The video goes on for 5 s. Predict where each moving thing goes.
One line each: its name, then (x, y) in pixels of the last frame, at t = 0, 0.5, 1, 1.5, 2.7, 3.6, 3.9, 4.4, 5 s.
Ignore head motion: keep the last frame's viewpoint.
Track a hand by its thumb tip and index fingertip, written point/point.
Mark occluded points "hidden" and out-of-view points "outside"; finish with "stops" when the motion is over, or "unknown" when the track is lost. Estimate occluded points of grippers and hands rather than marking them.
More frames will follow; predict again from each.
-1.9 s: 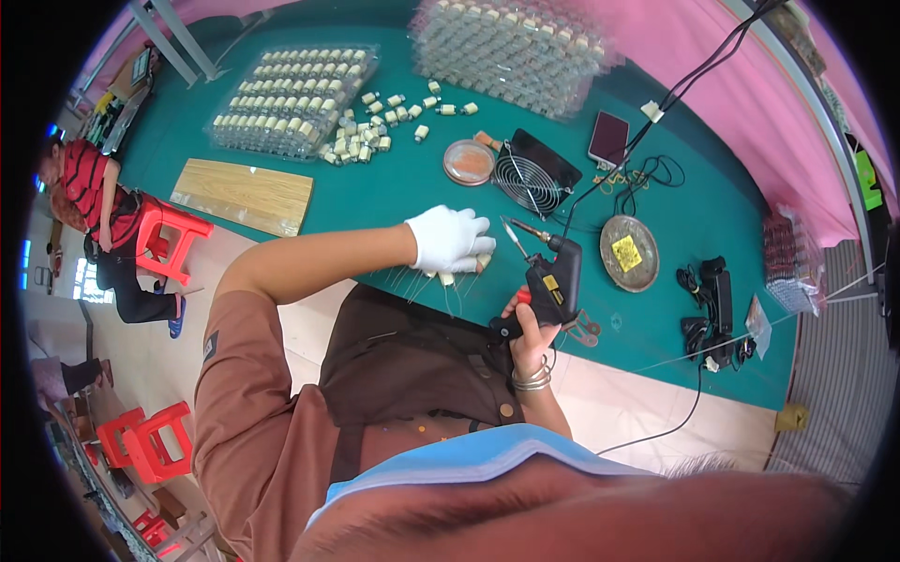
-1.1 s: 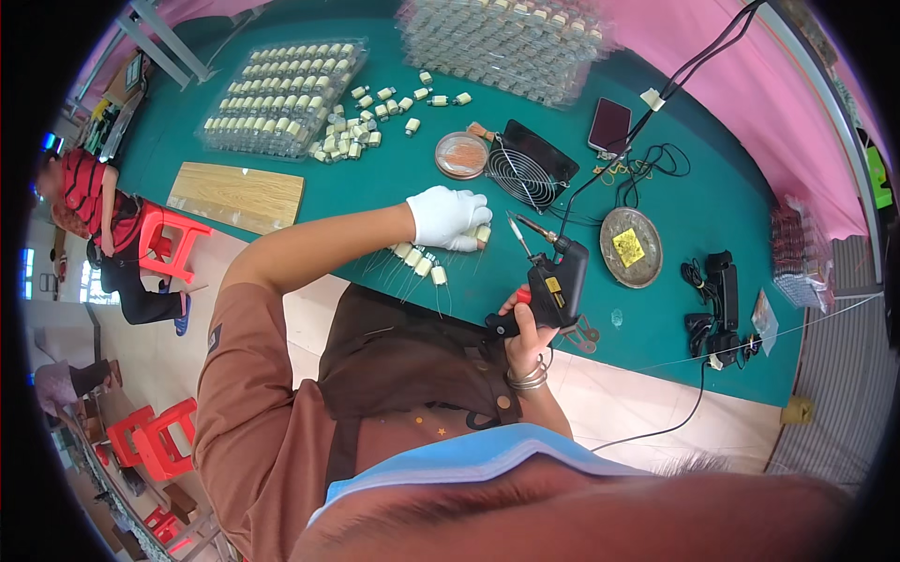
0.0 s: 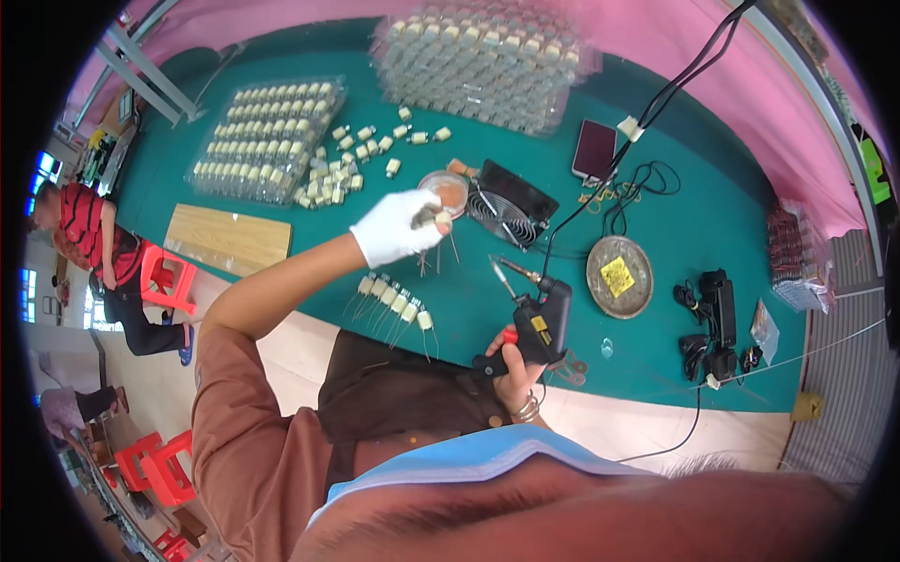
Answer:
black soldering gun: (543, 325) (526, 334) (530, 325) (530, 324) (525, 319) (523, 315) (521, 312) (519, 311) (541, 302)
bunch of cream components with wire leads: (436, 221) (575, 27) (567, 38) (574, 46) hidden hidden hidden hidden hidden
bunch of cream components with wire leads: (405, 306) (405, 306) (405, 306) (405, 306) (405, 306) (405, 306) (405, 306) (405, 306) (426, 320)
left hand: (447, 232)/(439, 213) (586, 39)/(572, 26) (563, 45)/(559, 34) (586, 43)/(567, 43) (584, 49)/(582, 39) (553, 35)/(556, 33) (566, 42)/(564, 38) (542, 15)/(545, 14) (423, 331)/(430, 303)
right hand: (507, 346)/(510, 327) (483, 357)/(484, 350) (490, 348)/(496, 336) (493, 346)/(500, 332) (490, 343)/(496, 328) (487, 341)/(495, 329) (490, 338)/(497, 326) (491, 337)/(497, 324) (503, 327)/(511, 312)

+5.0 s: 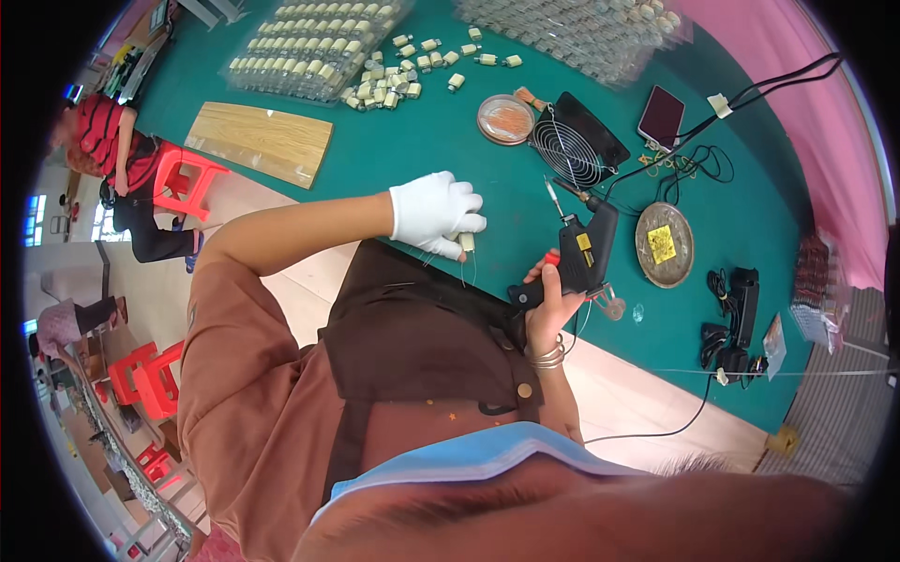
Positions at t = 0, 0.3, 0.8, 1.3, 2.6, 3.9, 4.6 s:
black soldering gun: (586, 249) (588, 249) (585, 246) (581, 244) (559, 258) stops
bunch of cream components with wire leads: (465, 242) (464, 242) (464, 239) (472, 228) outside outside hidden
left hand: (458, 253)/(471, 225) (454, 255)/(472, 231) (457, 249)/(466, 224) (465, 234)/(472, 211) outside outside outside
right hand: (543, 265)/(553, 252) (549, 263)/(560, 251) (546, 262)/(556, 249) (544, 261)/(553, 249) (520, 280)/(528, 267) (527, 277)/(535, 264) (531, 273)/(539, 261)

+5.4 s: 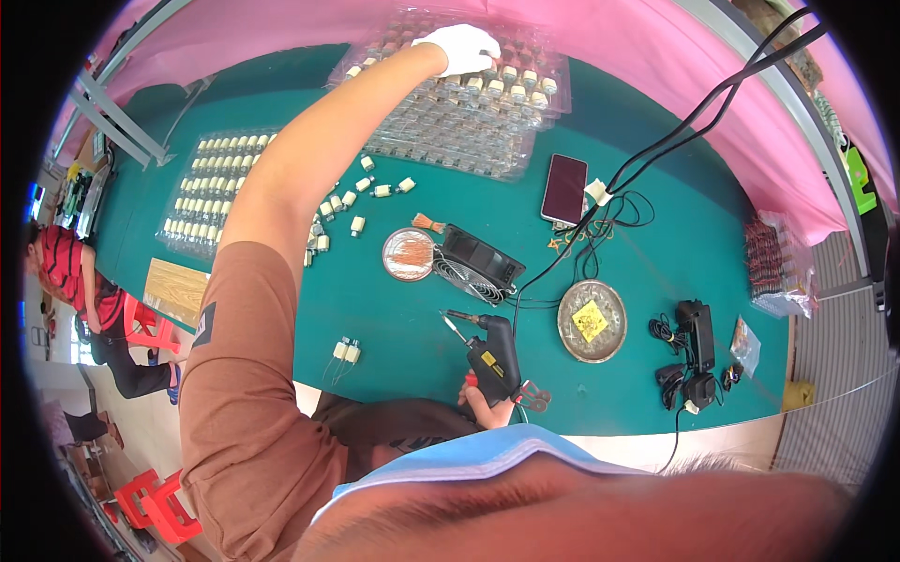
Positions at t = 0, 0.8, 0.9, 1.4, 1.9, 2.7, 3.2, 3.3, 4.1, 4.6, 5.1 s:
black soldering gun: (494, 360) (500, 354) (502, 352) (508, 347) (505, 352) (488, 356) stops
pair of cream components with wire leads: (346, 351) (346, 351) (346, 351) (356, 347) (359, 345) (345, 73) hidden hidden hidden hidden hidden
left hand: (488, 59)/(489, 55) (359, 305)/(361, 282) (354, 346)/(345, 315) (365, 353)/(357, 327) (363, 354)/(362, 330) (358, 85)/(345, 66) (402, 47)/(388, 44) (401, 46)/(391, 42) (380, 49)/(389, 44) (429, 47)/(432, 38) (548, 81)/(538, 64)
right hand: (466, 389)/(474, 372) (473, 382)/(480, 364) (474, 380)/(481, 363) (482, 374)/(487, 358) (479, 378)/(481, 363) (463, 388)/(470, 370) (461, 395)/(466, 378) (461, 395)/(466, 378) (461, 392)/(468, 373) (460, 390)/(471, 368) (462, 388)/(473, 366)

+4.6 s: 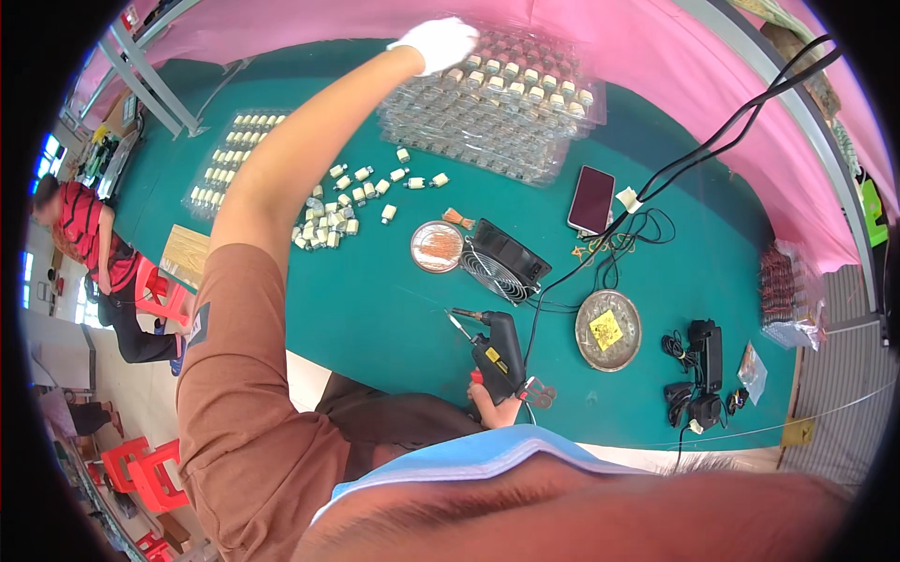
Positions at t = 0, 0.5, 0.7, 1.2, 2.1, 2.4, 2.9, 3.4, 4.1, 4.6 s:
black soldering gun: (498, 357) (501, 354) (511, 354) stops
small cream component: hidden hidden hidden hidden hidden hidden (354, 335) (354, 335) (385, 331) hidden
left hand: (470, 46)/(473, 39) (583, 89)/(574, 73) (467, 60)/(472, 45) (397, 203)/(395, 179) (406, 213)/(406, 196) (379, 290)/(383, 274) (400, 202)/(394, 177) (400, 286)/(403, 278) (389, 336)/(387, 324) (403, 325)/(401, 308)
right hand: (471, 387)/(484, 366) (473, 385)/(486, 364) (481, 382)/(494, 361) (486, 375)/(498, 358) stops

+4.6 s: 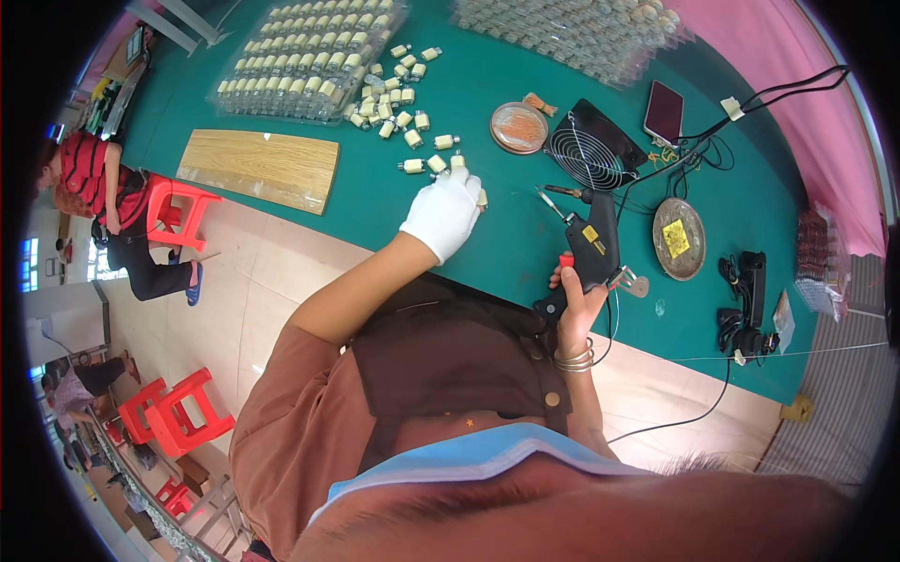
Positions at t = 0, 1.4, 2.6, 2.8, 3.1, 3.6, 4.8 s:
small cream component: (481, 198) hidden (480, 245) stops
small cream component: (457, 163) (457, 163) (457, 163) (458, 163) (442, 204) (444, 221) (444, 221)
small cream component: (436, 163) (436, 163) hidden hidden hidden (413, 177) (433, 213)
left hand: (474, 210)/(472, 192) (476, 259)/(492, 241) (457, 180)/(449, 167) (462, 170)/(449, 157) (430, 206)/(440, 187) (409, 187)/(422, 167) (406, 153)/(406, 145)

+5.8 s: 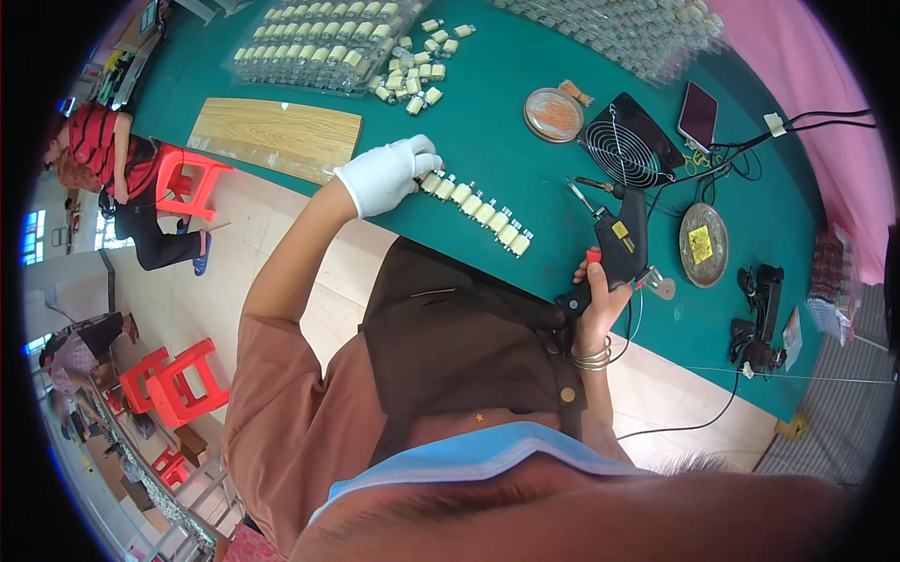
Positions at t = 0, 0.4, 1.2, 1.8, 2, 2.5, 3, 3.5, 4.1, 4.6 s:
black soldering gun: (622, 240) (622, 242) (618, 241) (613, 244) (613, 243) (622, 242) (619, 240) (590, 297) (570, 321) (568, 321)
thin copper wire leads: hidden hidden hidden hidden hidden (542, 106) (543, 108) (503, 261) (507, 265) (510, 264)
left hand: (416, 190)/(439, 170) (448, 214)/(471, 188) (512, 191)/(528, 169) (544, 113)/(541, 109) (547, 110)/(541, 104) (551, 103)/(553, 101) (545, 102)/(546, 100) (494, 269)/(490, 271) (499, 276)/(491, 278) (502, 277)/(492, 279)
right hand: (595, 263)/(595, 250) (590, 264)/(598, 249) (590, 264)/(593, 251) (584, 268)/(591, 252) (583, 267)/(591, 251) (587, 264)/(596, 250) (589, 262)/(593, 249) (558, 331)/(570, 305) (544, 348)/(562, 332) (542, 343)/(561, 329)

